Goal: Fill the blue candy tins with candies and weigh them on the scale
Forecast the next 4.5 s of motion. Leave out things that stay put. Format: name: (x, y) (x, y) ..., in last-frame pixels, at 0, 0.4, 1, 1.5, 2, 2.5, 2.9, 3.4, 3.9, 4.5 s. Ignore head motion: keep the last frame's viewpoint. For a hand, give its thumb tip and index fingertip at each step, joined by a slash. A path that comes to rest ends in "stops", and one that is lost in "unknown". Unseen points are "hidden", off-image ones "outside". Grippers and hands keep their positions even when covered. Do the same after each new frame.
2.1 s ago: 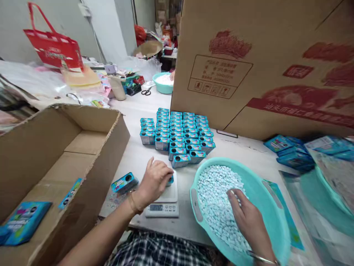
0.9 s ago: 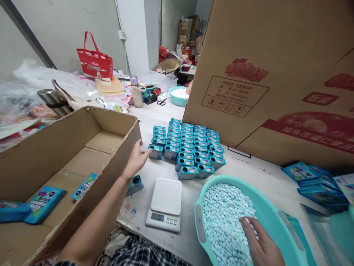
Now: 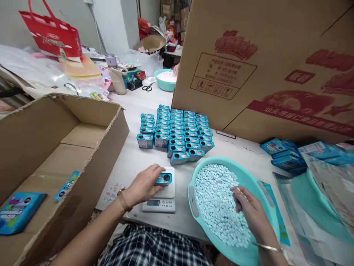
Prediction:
left hand: (162, 185)/(166, 170) (136, 173)/(131, 159) (161, 186)/(161, 164) (169, 183)/(171, 171) (168, 183)/(170, 172) (163, 186)/(163, 167) (159, 186)/(159, 168) (159, 185)/(160, 168) (165, 184)/(166, 168) (166, 185)/(168, 170)
right hand: (234, 188)/(230, 190) (205, 195)/(208, 188) (230, 185)/(232, 189) (187, 153)/(183, 158) (181, 155)/(177, 160) (190, 154)/(186, 159) (194, 155)/(191, 159) (233, 171)/(230, 176) (227, 170)/(225, 176) (182, 158)/(176, 166)

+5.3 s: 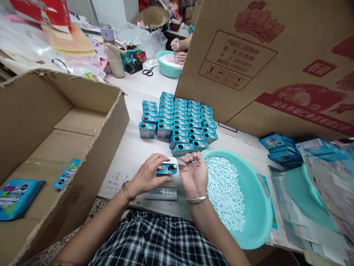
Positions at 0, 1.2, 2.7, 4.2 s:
left hand: (171, 179)/(172, 162) (165, 169)/(167, 170) (170, 176)/(178, 162) (166, 177)/(169, 156)
right hand: (197, 151)/(196, 157) (193, 156)/(190, 165) (228, 179)/(227, 187) (234, 170)/(239, 165)

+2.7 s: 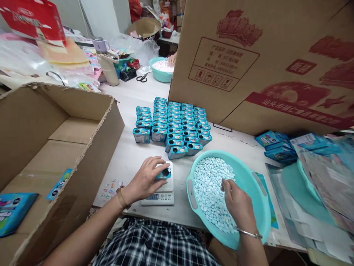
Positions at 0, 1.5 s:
left hand: (164, 181)/(171, 166) (159, 182)/(161, 160)
right hand: (223, 180)/(223, 188) (227, 171)/(231, 166)

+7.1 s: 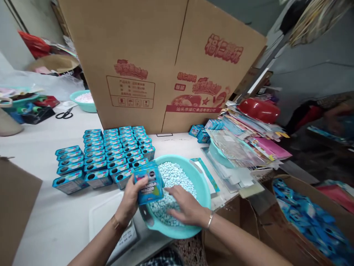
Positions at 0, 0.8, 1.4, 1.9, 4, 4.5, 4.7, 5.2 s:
blue candy tin: (148, 182) (167, 177) (165, 177) (164, 174) (165, 176) (166, 171) stops
blue candy tin: (151, 194) (169, 185) (167, 185) (166, 181) stops
left hand: (148, 176)/(147, 171) (166, 189)/(164, 176) (169, 187)/(166, 171) (168, 183)/(163, 165) (167, 186)/(163, 176) (173, 180)/(164, 164) (171, 181)/(164, 164) (170, 183)/(165, 164)
right hand: (168, 213)/(163, 192) (177, 168)/(175, 165) (177, 162)/(174, 164) (175, 157)/(174, 159) unknown

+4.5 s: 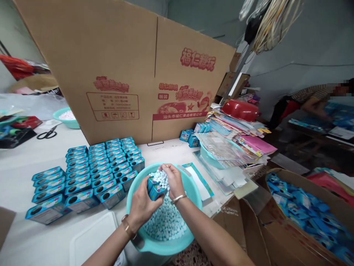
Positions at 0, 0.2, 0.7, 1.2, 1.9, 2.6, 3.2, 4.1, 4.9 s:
blue candy tin: (154, 183) (154, 183) (154, 184) (155, 187) (140, 185) (156, 192) (154, 191) (82, 235) (80, 244)
blue candy tin: (158, 191) (157, 193) (157, 194) (157, 195) (144, 196) (158, 200) (154, 202) (73, 263) outside
left hand: (161, 193)/(152, 176) (160, 194)/(152, 177) (159, 197)/(152, 177) (157, 199)/(155, 180) (146, 194)/(137, 181) (157, 204)/(156, 189) (154, 209)/(159, 187) (85, 264)/(85, 224) outside/(62, 254)
right hand: (164, 165)/(162, 168) (163, 165)/(161, 168) (161, 167)/(159, 170) (161, 170)/(158, 173) (143, 209)/(137, 206) (163, 178)/(162, 182) (159, 180)/(156, 177) (156, 218)/(153, 208) (171, 182)/(170, 183)

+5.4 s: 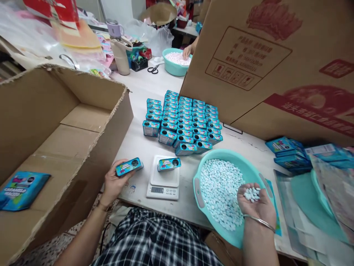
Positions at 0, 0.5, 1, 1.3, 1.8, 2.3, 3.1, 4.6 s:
blue candy tin: (169, 164) (169, 164) (172, 162) (173, 162) (170, 163) (174, 164) (171, 164) (223, 174)
left hand: (134, 171)/(128, 163) (157, 175)/(143, 150) (177, 165)/(180, 157) (177, 166)/(179, 157) (172, 165)/(169, 148) (164, 159)/(162, 146) (168, 171)/(170, 157) (215, 177)/(232, 174)
right hand: (259, 188)/(257, 186) (241, 165)/(240, 168) (194, 139)/(191, 145) (192, 142)/(189, 148) (225, 148)/(226, 153) (269, 181)/(266, 187) (226, 181)/(225, 183) (233, 172)/(224, 172)

